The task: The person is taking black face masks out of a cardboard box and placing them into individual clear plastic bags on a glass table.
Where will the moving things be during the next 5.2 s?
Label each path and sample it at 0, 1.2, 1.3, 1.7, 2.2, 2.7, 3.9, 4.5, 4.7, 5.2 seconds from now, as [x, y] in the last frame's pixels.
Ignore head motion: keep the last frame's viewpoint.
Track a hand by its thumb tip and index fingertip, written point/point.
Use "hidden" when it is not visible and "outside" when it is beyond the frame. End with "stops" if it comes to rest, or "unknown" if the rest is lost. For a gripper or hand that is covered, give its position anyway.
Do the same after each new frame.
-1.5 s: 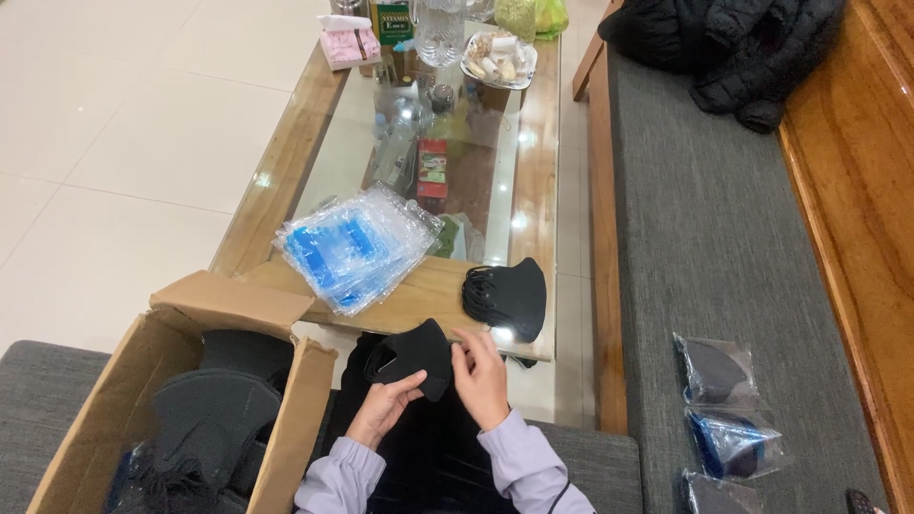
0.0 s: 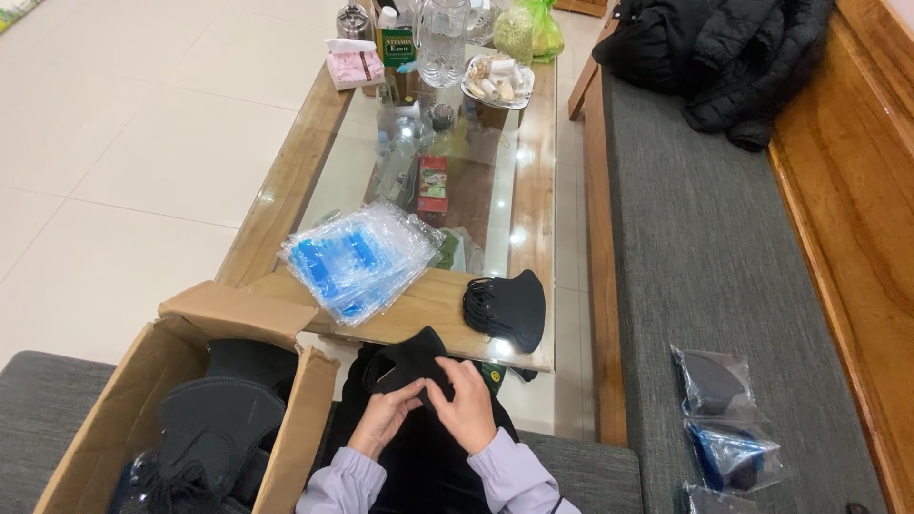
bunch of black face masks: [411, 361] [416, 370] [418, 369] [416, 367] [413, 377] [429, 380] [406, 379] [396, 379] [402, 374] [418, 368]
black face mask: [414, 358] [511, 304] [512, 302] [508, 302] [509, 302] [511, 309] [511, 309] hidden hidden hidden
black face mask: hidden hidden hidden hidden hidden hidden [405, 377] [509, 306] stops
left hand: [422, 382]/[423, 373] [425, 390]/[429, 382] [426, 388]/[429, 377] [424, 384]/[427, 380] [420, 392]/[421, 388] [440, 395]/[439, 380] [426, 398]/[421, 381] [413, 401]/[392, 381] [413, 393]/[403, 378] [428, 387]/[419, 372]
right hand: [430, 381]/[436, 358] [527, 315]/[550, 295] [523, 309]/[550, 284] [515, 318]/[525, 290] [517, 317]/[525, 291] [449, 355]/[449, 331] [433, 394]/[422, 385] [525, 319]/[535, 308] [527, 316]/[538, 301] [529, 318]/[537, 300]

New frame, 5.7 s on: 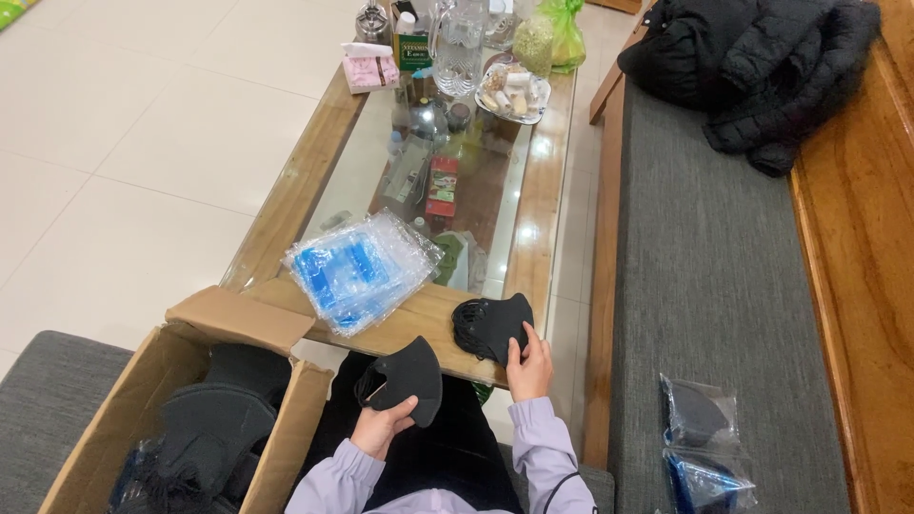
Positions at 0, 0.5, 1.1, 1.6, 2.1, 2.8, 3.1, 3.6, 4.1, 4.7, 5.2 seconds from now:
bunch of black face masks: [408, 378] [429, 388] [432, 405] [423, 388] [423, 391] [407, 384] [408, 384] [409, 383] [425, 362] [402, 393] [396, 364]
black face mask: hidden hidden hidden [426, 386] [423, 391] [499, 326] [499, 326] [497, 328] [489, 337] stops
left hand: [415, 399]/[413, 386] [435, 408]/[431, 392] [439, 411]/[441, 400] [430, 395]/[430, 385] [432, 404]/[427, 385] [415, 399]/[410, 383] [415, 401]/[406, 383] [417, 401]/[412, 381] [431, 380]/[430, 359] [422, 395]/[425, 388] [412, 373]/[413, 363]
right hand: [515, 339]/[525, 321] [459, 372]/[462, 348] [458, 379]/[455, 375] [448, 403]/[451, 390] [459, 388]/[458, 380] [517, 345]/[528, 331] [518, 345]/[525, 329] [517, 345]/[523, 329] [497, 345]/[495, 328] [425, 371]/[425, 366] [424, 385]/[428, 371]

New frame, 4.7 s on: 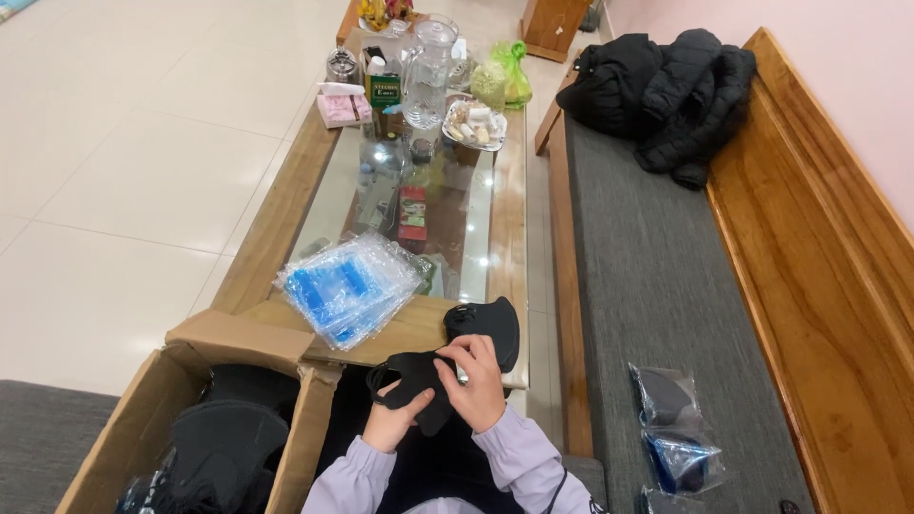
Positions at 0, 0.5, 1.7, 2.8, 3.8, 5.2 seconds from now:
bunch of black face masks: [414, 387] [404, 362] [409, 370] [429, 377] [424, 377] [407, 366]
black face mask: hidden [420, 357] [490, 324] [498, 317] [498, 317] hidden
black face mask: hidden hidden hidden hidden [431, 370] [489, 323]
left hand: [431, 389]/[431, 385] [420, 370]/[418, 362] [421, 379]/[411, 368] [439, 384]/[437, 377] [432, 381]/[432, 377] [417, 382]/[407, 369]
right hand: [438, 359]/[438, 354] [436, 376]/[437, 364] [509, 341]/[526, 326] [486, 340]/[493, 313] [448, 371]/[450, 361] [503, 332]/[509, 329]

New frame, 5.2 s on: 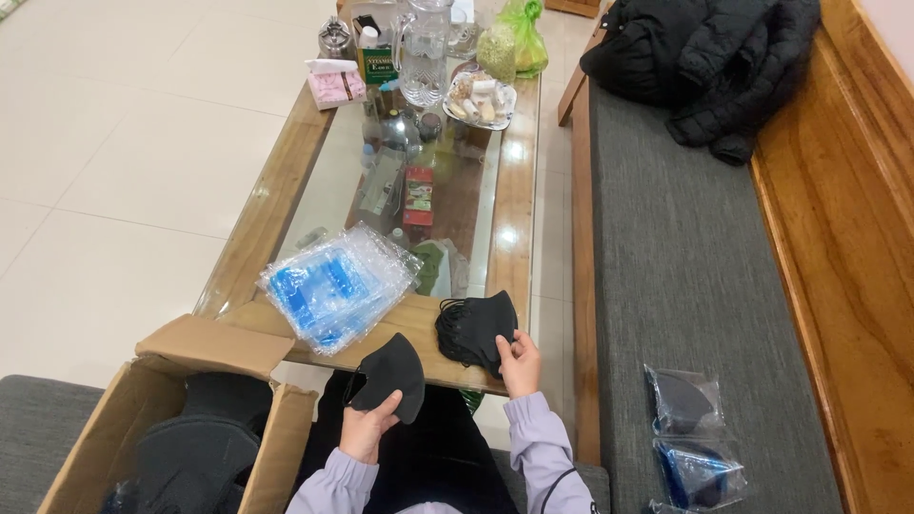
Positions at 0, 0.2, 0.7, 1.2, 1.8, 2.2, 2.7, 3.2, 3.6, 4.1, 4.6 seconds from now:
bunch of black face masks: [391, 376] [393, 376] [395, 378] [398, 378] [400, 381] [406, 378] [411, 377] [440, 339] [485, 328] [484, 329] hidden
left hand: [400, 394]/[392, 377] [401, 394]/[396, 381] [404, 395]/[400, 382] [406, 397]/[402, 381] [408, 399]/[405, 386] [412, 398]/[410, 389] [419, 390]/[417, 392] [413, 394]/[410, 380] [410, 399]/[412, 386] [413, 402]/[415, 389] [414, 394]/[419, 381]
right hand: [500, 336]/[508, 332] [502, 335]/[511, 328] [503, 338]/[515, 327] [503, 339]/[516, 323] [503, 340]/[517, 325] [503, 340]/[519, 321] [425, 391]/[433, 405] [455, 355]/[466, 344] [503, 340]/[514, 331] [503, 342]/[532, 320] [489, 343]/[515, 322]

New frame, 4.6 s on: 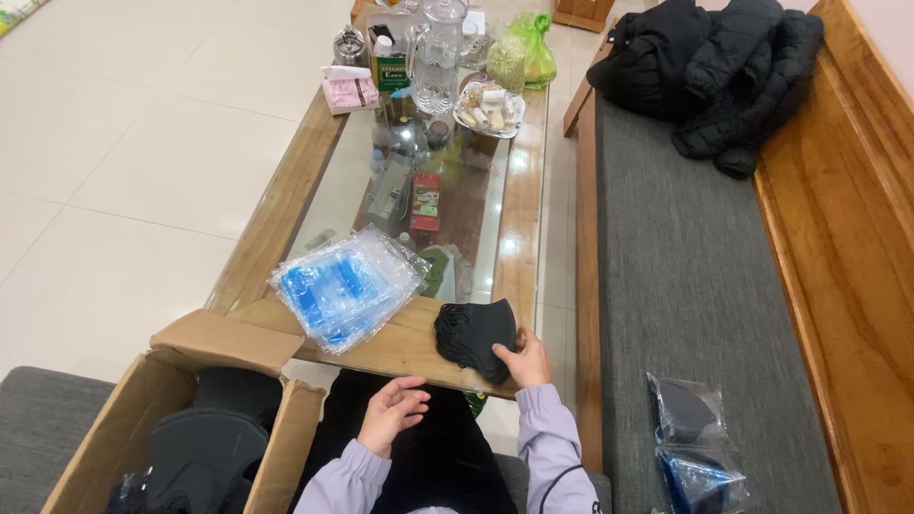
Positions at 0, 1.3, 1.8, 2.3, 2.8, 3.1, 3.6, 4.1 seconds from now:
stack of black face masks: [477, 338] [465, 335] [465, 337] [467, 340] [467, 342] [466, 346] [456, 356] [450, 360]
left hand: [421, 393]/[425, 381] [455, 344]/[474, 320] [456, 349]/[468, 314] [459, 349]/[474, 328] [454, 357]/[470, 328] [456, 361]/[473, 331] [456, 350]/[414, 314] [447, 343]/[444, 325]
right hand: [495, 346]/[520, 326] [474, 356]/[478, 333] [475, 358]/[486, 326] [482, 357]/[484, 330] [481, 357]/[481, 332] [480, 360]/[481, 337] [465, 373]/[469, 343] [465, 370]/[474, 344]

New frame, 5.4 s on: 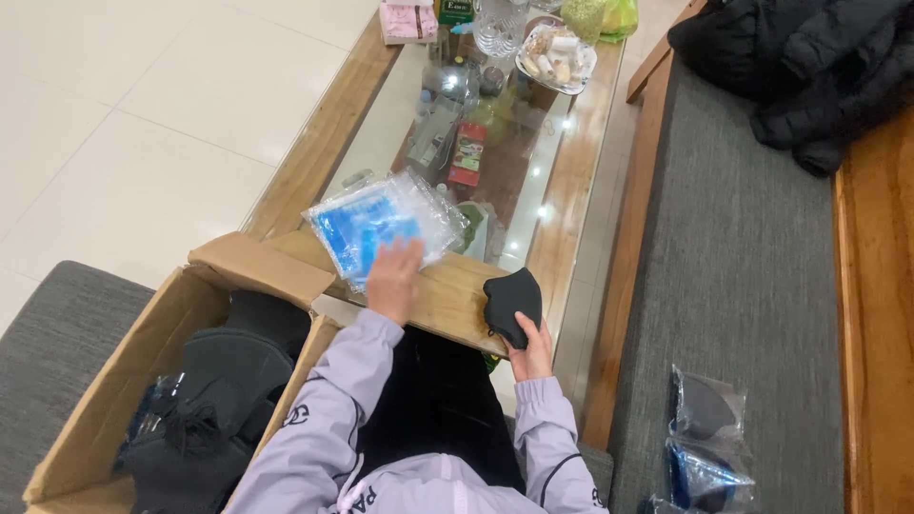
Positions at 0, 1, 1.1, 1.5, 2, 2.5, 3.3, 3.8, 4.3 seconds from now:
stack of black face masks: [513, 306] [505, 325] [506, 327] [509, 319] [494, 333] [483, 322] [445, 302] [502, 317] [500, 316]
clear plastic bag with blue print: [383, 228] [455, 269] [464, 265] [477, 280] [470, 308] [475, 312] [456, 308] [498, 313] [497, 313]
left hand: [409, 270]/[421, 242] [472, 305]/[471, 304] [475, 308]/[473, 307] [496, 330]/[497, 324] [483, 329]/[462, 296] [485, 338]/[484, 319] [435, 305]/[444, 291] [472, 327]/[476, 267] [487, 315]/[492, 292]
right hand: [514, 310]/[526, 301] [500, 332]/[518, 310] [499, 332]/[519, 311] [500, 321]/[518, 304] [494, 332]/[506, 313] [501, 334]/[509, 312] [518, 334]/[563, 304] [502, 341]/[522, 301] [502, 334]/[519, 309]

